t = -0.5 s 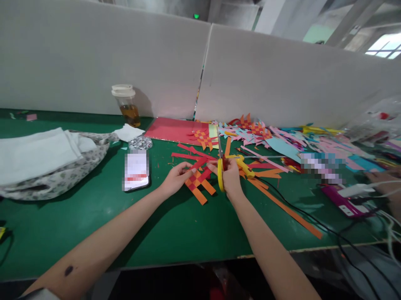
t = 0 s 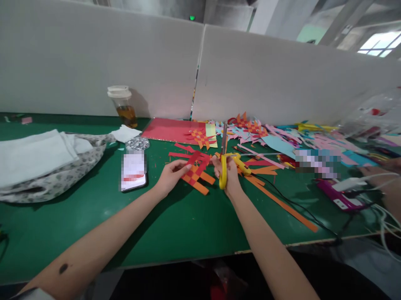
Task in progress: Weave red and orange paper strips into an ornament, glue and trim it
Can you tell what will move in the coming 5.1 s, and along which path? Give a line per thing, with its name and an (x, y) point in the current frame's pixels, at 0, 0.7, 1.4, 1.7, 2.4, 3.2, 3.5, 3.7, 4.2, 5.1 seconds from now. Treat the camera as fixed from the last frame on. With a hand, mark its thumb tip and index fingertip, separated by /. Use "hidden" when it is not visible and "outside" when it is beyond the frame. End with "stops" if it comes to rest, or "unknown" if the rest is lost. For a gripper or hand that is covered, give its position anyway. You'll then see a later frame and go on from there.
red and orange woven paper ornament: (197, 171) (202, 185) (185, 173) (195, 172) (187, 155) (193, 171) (194, 174) (196, 172) (193, 174) (194, 157)
yellow-handled scissors: (220, 157) (225, 156) (214, 158) (206, 161) (222, 155) (210, 159) (207, 160) (216, 158) (248, 155) (231, 156)
left hand: (191, 165)/(190, 165) (198, 181)/(198, 179) (181, 167)/(180, 166) (191, 171)/(189, 167) (178, 156)/(174, 160) (187, 166)/(179, 148) (198, 183)/(199, 160) (195, 178)/(196, 166) (183, 170)/(176, 162) (175, 153)/(170, 155)

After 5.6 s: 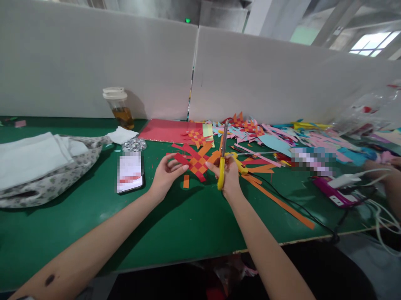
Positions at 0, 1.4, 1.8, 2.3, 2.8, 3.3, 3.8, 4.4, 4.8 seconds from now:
red and orange woven paper ornament: (197, 163) (188, 161) (188, 162) (188, 154) (183, 161) (182, 165) (188, 167) stops
yellow-handled scissors: (222, 157) (199, 167) (199, 167) (199, 166) (200, 166) (199, 167) (198, 168) (198, 168) (204, 162)
left hand: (187, 167)/(179, 157) (177, 162)/(177, 158) (177, 161)/(175, 158) (175, 158)/(170, 158) (175, 158)/(171, 154) (174, 157)/(173, 154) (180, 163)/(178, 161) stops
right hand: (209, 162)/(223, 160) (199, 174)/(209, 165) (200, 174)/(208, 165) (199, 173)/(208, 166) (200, 172)/(209, 165) (199, 173)/(209, 166) (198, 175)/(206, 167) (197, 175)/(207, 167) (202, 168)/(212, 161)

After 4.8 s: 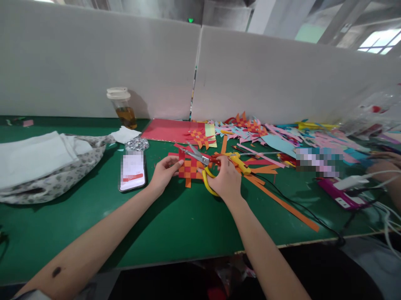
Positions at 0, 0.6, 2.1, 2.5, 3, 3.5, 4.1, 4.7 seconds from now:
red and orange woven paper ornament: (190, 168) (195, 154) (194, 160) stops
yellow-handled scissors: (206, 162) (200, 167) stops
right hand: (204, 168)/(215, 161) (200, 173)/(210, 165) (201, 175)/(210, 166) (200, 174)/(210, 168) (200, 175)/(211, 169) (199, 176)/(211, 170) (203, 174)/(214, 169) (199, 177)/(211, 172)

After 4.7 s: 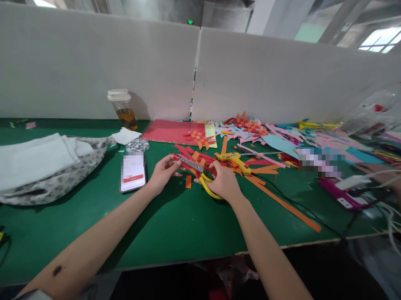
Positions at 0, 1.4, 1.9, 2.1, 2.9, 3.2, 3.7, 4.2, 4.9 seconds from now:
red and orange woven paper ornament: (193, 163) (194, 162) (190, 158) (194, 161) (193, 165) (193, 164) (193, 165) (192, 170) (193, 175)
yellow-handled scissors: (200, 169) (202, 169) (212, 159) (202, 167) (200, 169) (199, 169) (199, 169) (199, 168) (220, 158)
right hand: (199, 178)/(211, 172) (202, 177)/(211, 169) (207, 171)/(217, 163) (202, 176)/(211, 168) (200, 179)/(209, 169) (199, 179)/(208, 170) (199, 179)/(210, 174) (199, 177)/(211, 172) (212, 162)/(221, 165)

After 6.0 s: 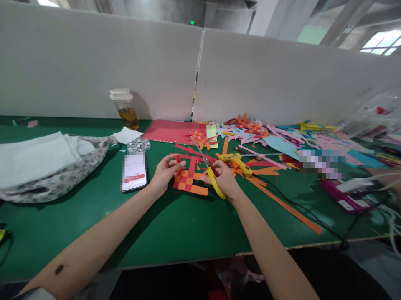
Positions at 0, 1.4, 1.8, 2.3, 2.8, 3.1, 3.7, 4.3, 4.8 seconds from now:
red and orange woven paper ornament: (187, 179) (193, 170) (191, 165) (185, 155) (187, 154) (185, 154) (187, 153) stops
yellow-handled scissors: (209, 167) (221, 160) (223, 160) (206, 165) stops
left hand: (187, 163)/(182, 157) (200, 177)/(197, 169) (196, 170)/(194, 165) (189, 154)/(191, 153) (192, 154)/(197, 157) (191, 154)/(197, 157) (192, 155)/(193, 155) (191, 156)/(191, 155) (193, 155)/(198, 158)
right hand: (200, 178)/(213, 169) (209, 167)/(222, 163) (211, 164)/(221, 163) (201, 172)/(209, 166) stops

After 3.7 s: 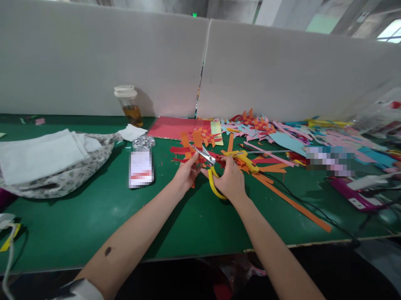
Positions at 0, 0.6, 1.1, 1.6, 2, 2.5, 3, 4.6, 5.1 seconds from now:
left hand: (198, 152)/(199, 152) (198, 153)/(197, 152) (200, 152)/(205, 155) (200, 152)/(208, 154) (201, 151)/(210, 156) (196, 147)/(201, 149) (200, 149)/(203, 149) (203, 150)/(200, 153) (204, 151)/(202, 154)
right hand: (205, 169)/(220, 161) (205, 169)/(219, 162) (205, 170)/(219, 163) (205, 170)/(218, 165) (205, 171)/(218, 165) (205, 171)/(216, 170) (211, 167)/(215, 167) stops

